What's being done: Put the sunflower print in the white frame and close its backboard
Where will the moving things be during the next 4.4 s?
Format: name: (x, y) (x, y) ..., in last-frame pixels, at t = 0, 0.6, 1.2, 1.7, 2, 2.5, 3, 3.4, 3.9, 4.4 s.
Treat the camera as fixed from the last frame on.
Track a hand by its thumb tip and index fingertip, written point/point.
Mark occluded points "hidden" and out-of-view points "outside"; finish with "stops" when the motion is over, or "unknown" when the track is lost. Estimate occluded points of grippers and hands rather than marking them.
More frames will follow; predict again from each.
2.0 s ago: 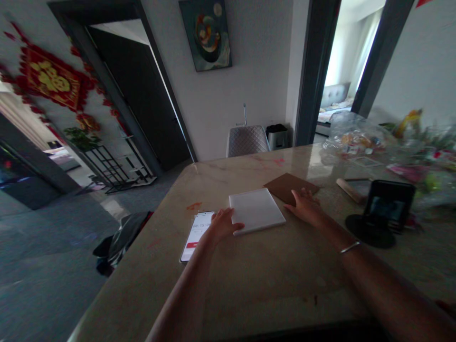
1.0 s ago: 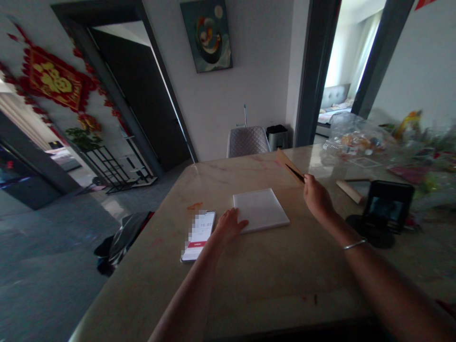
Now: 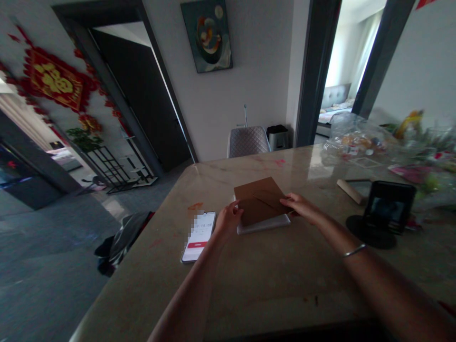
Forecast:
white picture frame with sunflower print: (261, 214) (262, 211) (263, 210) (263, 210) (264, 210) (265, 213) (265, 212) (264, 208) (264, 205) (273, 213)
brown backboard: (262, 200) (263, 206) (263, 207) (263, 208) (264, 209) (265, 211) (265, 210) (264, 206) (264, 204) (273, 213)
left hand: (241, 210)/(239, 201) (235, 214)/(241, 210) (236, 214)/(243, 206) (243, 221)/(239, 206) (241, 221)/(241, 206) (243, 219)/(241, 206) (240, 218)/(241, 206) (240, 215)/(239, 202) (241, 213)/(238, 199) (247, 217)/(248, 205)
right hand: (281, 200)/(280, 199) (279, 203)/(279, 203) (280, 202)/(281, 208) (280, 203)/(282, 208) (280, 205)/(285, 210) (284, 205)/(286, 212) (282, 204)/(286, 209) (282, 201)/(285, 203) (284, 205)/(283, 201) (290, 190)/(289, 194)

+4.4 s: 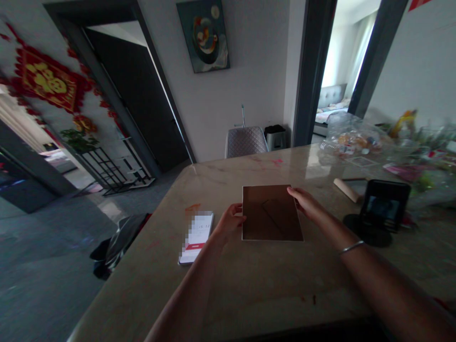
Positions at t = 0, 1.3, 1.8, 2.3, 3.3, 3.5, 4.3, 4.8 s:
white picture frame with sunflower print: (271, 213) (258, 203) (264, 226) (265, 219) (258, 186) (265, 196) (261, 211) (260, 209)
brown backboard: (271, 213) (258, 203) (264, 226) (265, 219) hidden hidden hidden hidden
left hand: (245, 218)/(245, 206) (242, 216)/(237, 201) unknown
right hand: (287, 190)/(287, 194) (275, 206)/(274, 204) (275, 201)/(277, 206) (277, 198)/(279, 202) (266, 203)/(263, 193) (274, 194)/(268, 190) (279, 203)/(285, 213) (277, 202)/(280, 209)

